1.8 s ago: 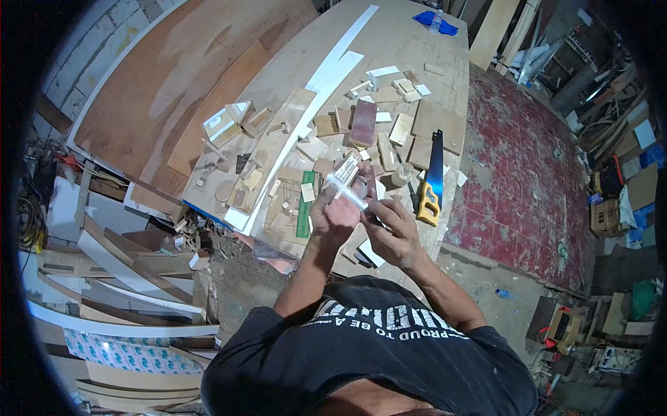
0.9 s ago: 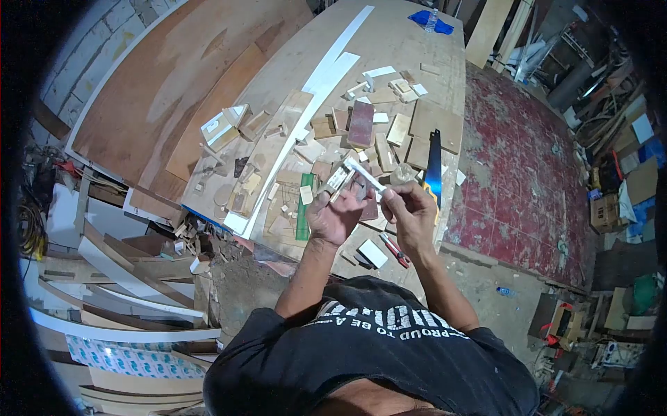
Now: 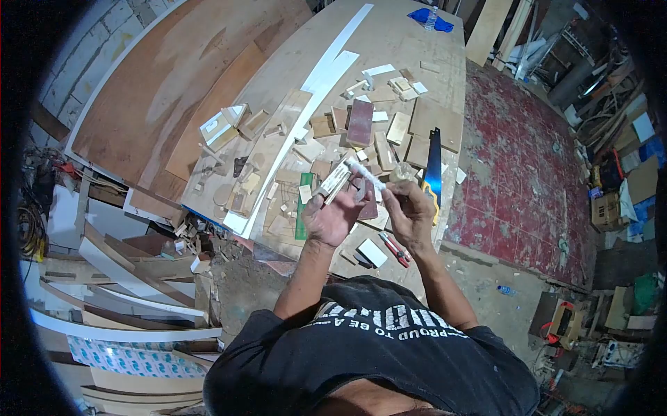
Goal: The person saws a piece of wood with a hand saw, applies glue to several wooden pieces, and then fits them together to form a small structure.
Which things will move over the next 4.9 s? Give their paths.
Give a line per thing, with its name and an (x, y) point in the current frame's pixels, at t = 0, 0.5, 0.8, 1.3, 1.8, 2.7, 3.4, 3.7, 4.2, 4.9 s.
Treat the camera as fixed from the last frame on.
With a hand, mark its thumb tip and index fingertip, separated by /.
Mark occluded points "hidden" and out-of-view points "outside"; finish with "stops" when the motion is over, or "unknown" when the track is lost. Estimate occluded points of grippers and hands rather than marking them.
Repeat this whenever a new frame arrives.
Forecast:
white glue applicator stick: (367, 175) (362, 180) (362, 173) (355, 175) (343, 193) (376, 163) (371, 160) (365, 167) (365, 177) (419, 172)
small wooden block assembly: (336, 180) (338, 177) (339, 177) (338, 179) (337, 173) (340, 173) (338, 177) (339, 181) (345, 193) (301, 207)
left hand: (316, 199)/(346, 164) (319, 194)/(346, 162) (317, 192)/(342, 165) (323, 193)/(350, 164) (323, 184)/(344, 162) (325, 189)/(348, 162) (320, 190)/(346, 162) (321, 194)/(350, 165) (321, 203)/(354, 174) (302, 226)/(289, 194)
right hand: (386, 189)/(388, 191) (382, 205)/(382, 199) (380, 202)/(381, 195) (366, 204)/(370, 199) (356, 223)/(359, 217) (392, 186)/(391, 183) (394, 177)/(393, 176) (384, 182)/(381, 181) (390, 178)/(387, 179) (428, 173)/(428, 172)

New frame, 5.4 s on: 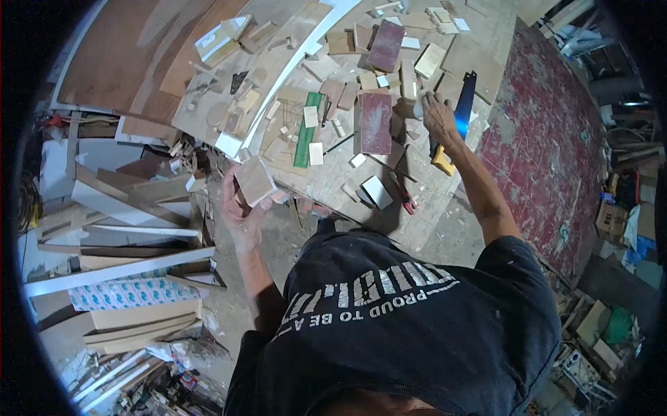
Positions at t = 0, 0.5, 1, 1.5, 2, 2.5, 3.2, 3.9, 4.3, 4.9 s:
small wooden block assembly: (254, 181) (258, 172) (290, 151) (286, 169) (300, 179) (316, 175) (338, 175) (342, 184) (331, 184) (288, 195)
left hand: (270, 200)/(237, 165) (275, 188)/(243, 156) (301, 172)/(275, 136) (293, 188)/(273, 154) (297, 198)/(298, 169) (324, 206)/(302, 151) (325, 216)/(316, 146) (328, 211)/(329, 157) (315, 197)/(315, 166) (261, 177)/(290, 163)
right hand: (426, 109)/(425, 101) (431, 107)/(432, 93) (424, 213)/(435, 205) (429, 217)/(437, 220) (334, 173)/(334, 140) (327, 169)/(329, 131) (343, 185)/(350, 124) (350, 193)/(348, 134) (324, 202)/(335, 140) (307, 180)/(304, 144)

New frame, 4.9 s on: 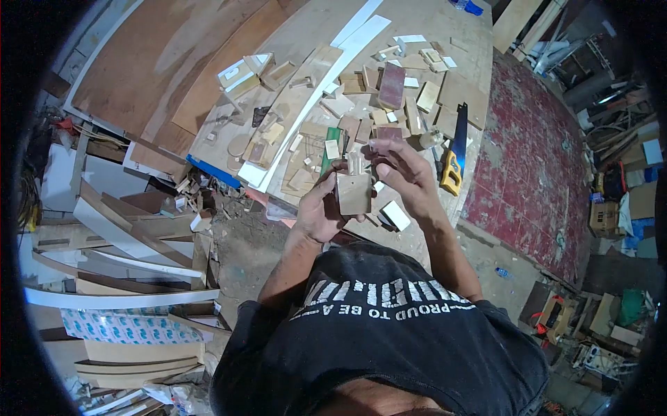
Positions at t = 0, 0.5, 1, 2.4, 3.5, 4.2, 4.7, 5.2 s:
small wooden block assembly: (353, 190) (364, 179) (367, 175) (298, 197) (306, 179) (394, 173) (407, 174) (408, 173)
thin tan plywood panel: hidden hidden hidden hidden (348, 174) (412, 174) (424, 178) (423, 178)
left hand: (330, 173)/(354, 164) (369, 188)/(365, 165) (373, 189)/(371, 167) (284, 186)/(278, 166) (291, 177)/(298, 163) (389, 164)/(405, 154) (403, 164)/(419, 157) (404, 162)/(419, 156)
right hand: (379, 171)/(373, 144) (381, 176)/(381, 158) (383, 175)/(382, 163) (382, 165)/(382, 160) (353, 188)/(359, 156) (416, 188)/(425, 153) (420, 203)/(433, 162) (421, 200)/(432, 161)

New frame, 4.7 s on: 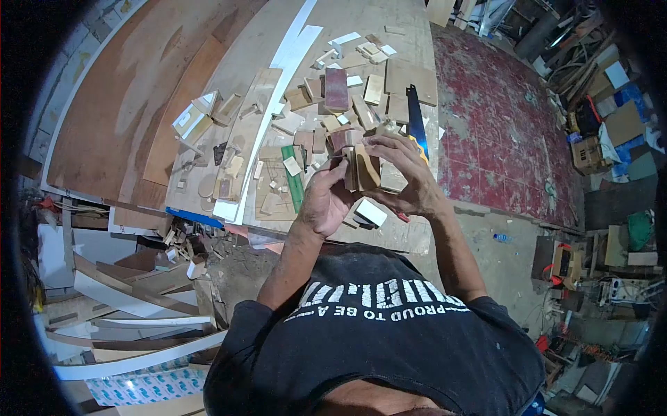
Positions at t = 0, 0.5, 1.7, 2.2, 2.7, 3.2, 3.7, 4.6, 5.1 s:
small wooden block assembly: (350, 170) (350, 169) (344, 159) (345, 163) (345, 167) (341, 163) (343, 172) (338, 176) (332, 175)
thin tan plywood panel: (366, 168) (366, 169) (361, 150) (364, 155) (363, 161) (360, 163) (351, 161) (345, 160) (347, 164)
left hand: (342, 162)/(358, 150) (342, 160)/(357, 149) (342, 176)/(329, 149) (347, 177)/(334, 152) (344, 182)/(329, 157) (345, 175)/(329, 153) (333, 159)/(339, 151) (318, 165)/(339, 167) (326, 184)/(323, 192)
right hand: (371, 194)/(368, 150) (373, 191)/(368, 150) (356, 178)/(362, 147) (360, 179)/(361, 156) (358, 182)/(360, 160) (372, 187)/(369, 147) (364, 184)/(361, 163) (350, 176)/(343, 150) (343, 168)/(337, 169)

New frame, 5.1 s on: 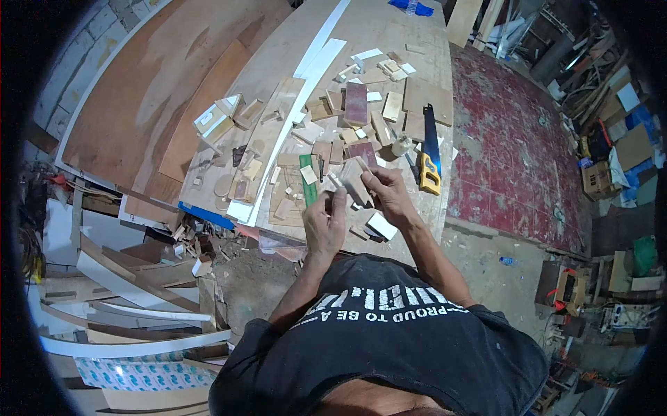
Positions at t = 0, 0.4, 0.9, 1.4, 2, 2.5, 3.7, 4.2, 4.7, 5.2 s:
small wooden block assembly: (349, 183) (350, 173) (365, 166) (364, 164) (360, 160) (378, 167) (384, 162) (380, 161) (347, 178) (287, 236)
thin tan plywood panel: (365, 175) (367, 168) (380, 164) (381, 162) (376, 158) (385, 161) (395, 158) (393, 160) (356, 174) (292, 232)
left hand: (344, 191)/(339, 199) (355, 181)/(348, 167) (371, 173)/(361, 162) (370, 168)/(361, 159) (363, 164)/(351, 152) (383, 180)/(360, 143) (358, 172)/(352, 135) (366, 183)/(366, 154) (350, 208)/(329, 164) (293, 248)/(283, 222)
right hand: (360, 177)/(355, 178) (375, 173)/(361, 184) (385, 169)/(369, 168) (387, 170)/(370, 164) (395, 165)/(376, 149) (393, 171)/(376, 162) (405, 163)/(375, 155) (401, 167)/(372, 159) (358, 187)/(356, 155) (299, 218)/(299, 213)

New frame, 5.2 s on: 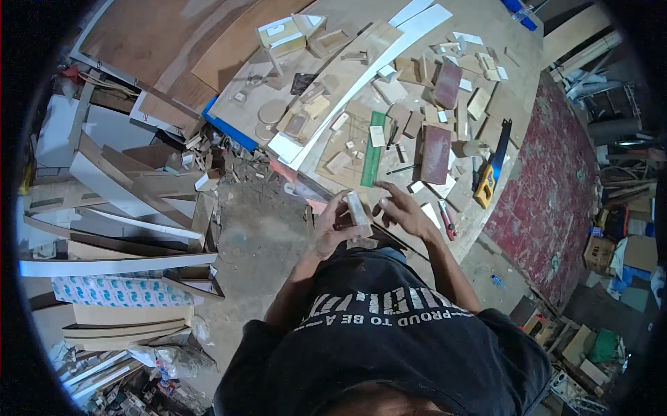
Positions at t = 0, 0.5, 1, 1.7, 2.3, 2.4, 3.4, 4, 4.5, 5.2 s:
small wooden block assembly: (356, 212) (254, 217) (311, 179) (449, 169) (473, 178) (475, 178) (502, 184) (499, 178) (490, 184) (487, 178)
thin tan plywood panel: (364, 210) (261, 210) (317, 172) (455, 167) (480, 176) (484, 176) (496, 175) (492, 171) (483, 177) (479, 171)
small pale rectangular wood piece: (377, 136) (377, 136) (386, 132) (469, 182) (500, 187) (501, 187) (513, 189) (508, 183) (498, 189) (496, 186)
left hand: (362, 231)/(354, 192) (266, 230)/(242, 208) (329, 196)/(297, 160) (452, 194)/(450, 149) (468, 196)/(479, 155) (469, 192)/(484, 153) (488, 203)/(500, 161) (498, 183)/(480, 165) (489, 185)/(480, 174) (489, 179)/(482, 173)
right hand: (381, 200)/(374, 189) (393, 146)/(396, 150) (385, 133)/(386, 129) (471, 176)/(465, 168) (493, 188)/(503, 177) (492, 190)/(501, 178) (511, 206)/(512, 187) (509, 193)/(501, 179) (503, 189)/(495, 184) (504, 188)/(492, 183)

